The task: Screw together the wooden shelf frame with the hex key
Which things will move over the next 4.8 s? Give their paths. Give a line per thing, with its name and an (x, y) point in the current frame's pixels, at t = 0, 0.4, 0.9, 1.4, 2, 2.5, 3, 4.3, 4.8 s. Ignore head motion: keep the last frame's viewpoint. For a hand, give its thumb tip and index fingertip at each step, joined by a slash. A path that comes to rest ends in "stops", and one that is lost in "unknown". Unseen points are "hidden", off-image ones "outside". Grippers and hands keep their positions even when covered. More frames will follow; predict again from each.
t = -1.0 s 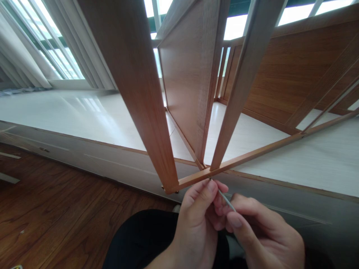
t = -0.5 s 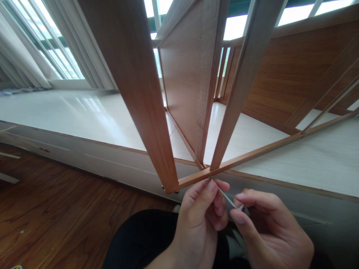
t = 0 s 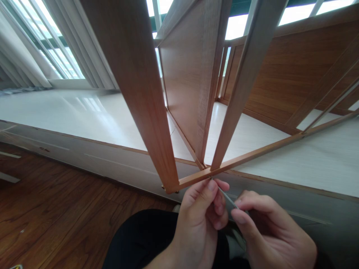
left hand: (216, 179)/(226, 188) (216, 180)/(226, 189) (222, 185)/(230, 194) (221, 183)/(230, 191) (220, 184)/(228, 191) (217, 183)/(227, 192) stops
right hand: (230, 209)/(236, 213) (229, 210)/(230, 230) (227, 211)/(229, 213) (229, 207)/(241, 199) (231, 208)/(246, 198) (228, 209)/(241, 203) (226, 209)/(228, 230) (233, 208)/(241, 205) (230, 215)/(219, 230)

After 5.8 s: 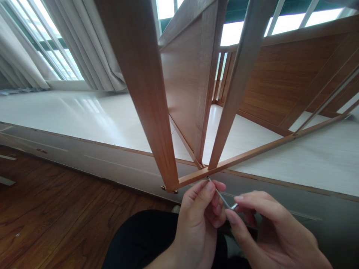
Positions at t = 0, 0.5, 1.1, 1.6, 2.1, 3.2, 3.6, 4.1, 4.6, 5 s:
left hand: (214, 181)/(222, 190) (213, 179)/(222, 187) (214, 179)/(220, 190) (215, 179)/(223, 188) (213, 179)/(222, 187) (214, 179)/(222, 187) (214, 182)/(222, 188) (213, 178)/(215, 191) (211, 175)/(213, 191) (213, 176)/(209, 191)
right hand: (231, 212)/(235, 204) (232, 205)/(234, 201) (224, 206)/(210, 219) (226, 212)/(229, 204) (232, 205)/(234, 200) (230, 208)/(232, 203) (229, 204)/(233, 201) (221, 225)/(208, 212) (230, 212)/(221, 189) (215, 229)/(203, 212)

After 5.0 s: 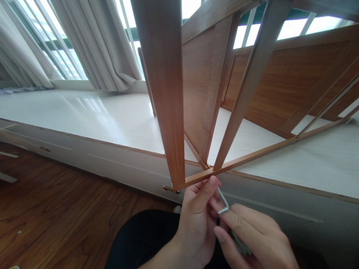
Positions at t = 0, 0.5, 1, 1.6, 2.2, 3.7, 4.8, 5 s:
left hand: (218, 176)/(213, 191) (218, 175)/(212, 192) (219, 177)/(221, 183) (221, 179)/(214, 192) (217, 177)/(219, 184) (216, 174)/(217, 188) (216, 176)/(216, 186) (216, 178)/(216, 184)
right hand: (219, 227)/(208, 211) (225, 226)/(215, 196) (231, 226)/(216, 199) (241, 204)/(232, 191) (226, 224)/(212, 202) (227, 221)/(208, 200) (224, 205)/(222, 201) (225, 206)/(224, 201)

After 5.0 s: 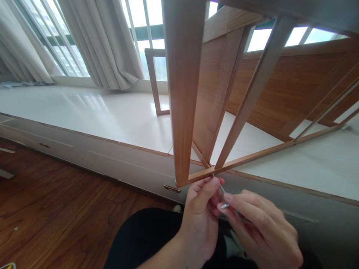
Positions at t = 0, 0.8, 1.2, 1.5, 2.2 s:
silver hex key: (223, 192) (225, 193) (225, 191) (223, 191) (240, 199)
wooden shelf frame: (252, 99) (252, 99) (252, 99) (252, 99) (265, 93)
left hand: (218, 177)/(218, 183) (218, 177)/(219, 184) (219, 177)/(219, 184) (219, 175)/(219, 186) (199, 172)/(198, 180)
right hand: (226, 204)/(226, 198) (223, 203)/(224, 206) (227, 201)/(226, 208) (226, 196)/(218, 214) (256, 210)/(249, 237)

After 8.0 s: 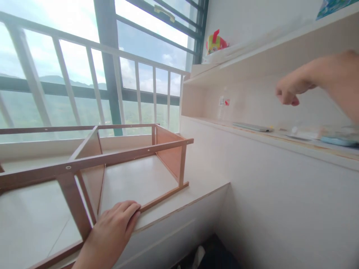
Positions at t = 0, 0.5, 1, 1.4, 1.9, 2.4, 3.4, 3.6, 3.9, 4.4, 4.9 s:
silver hex key: hidden hidden (200, 232) (195, 229) (196, 228) (193, 227) (197, 233) (200, 236) (199, 236) (195, 235) (187, 232)
wooden shelf frame: (84, 183) (41, 207) (49, 215) (114, 205) (126, 197) (123, 197) (119, 201) stops
small metal screw: hidden hidden (189, 231) (184, 222) (184, 219) stops
left hand: (138, 213)/(141, 213) (126, 233)/(128, 233) (123, 258)/(121, 246) (168, 226)/(169, 219) (171, 221)/(172, 225) (171, 222)/(173, 225) (168, 251)/(173, 251) (185, 251)/(189, 266) (200, 240)/(200, 259) (196, 232)/(198, 241) (188, 224)/(187, 229)

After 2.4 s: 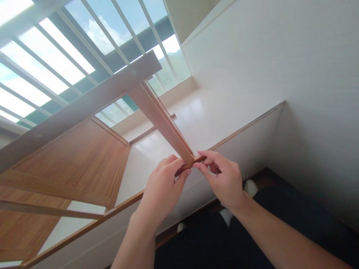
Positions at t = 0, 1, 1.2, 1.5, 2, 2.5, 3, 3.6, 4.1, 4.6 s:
silver hex key: (213, 170) (220, 176) (227, 178) (223, 178) (217, 179) (206, 176) (205, 176) (204, 177) stops
wooden shelf frame: (79, 164) (74, 170) stops
left hand: (188, 169)/(192, 171) (182, 196)/(189, 196) (211, 191)/(219, 202) (225, 183)/(230, 197) (215, 177)/(222, 183) (204, 169)/(207, 173) (203, 168)/(206, 171) (202, 168)/(205, 172) (202, 167)/(204, 171) (201, 166)/(202, 171)
right hand: (196, 164)/(196, 157) (202, 171)/(207, 156) (221, 177)/(224, 177) (222, 187)/(227, 189) (213, 201)/(217, 197) (212, 189)/(208, 188) (213, 187)/(207, 188) (214, 189)/(198, 190) (213, 187)/(199, 188) (220, 187)/(208, 182)

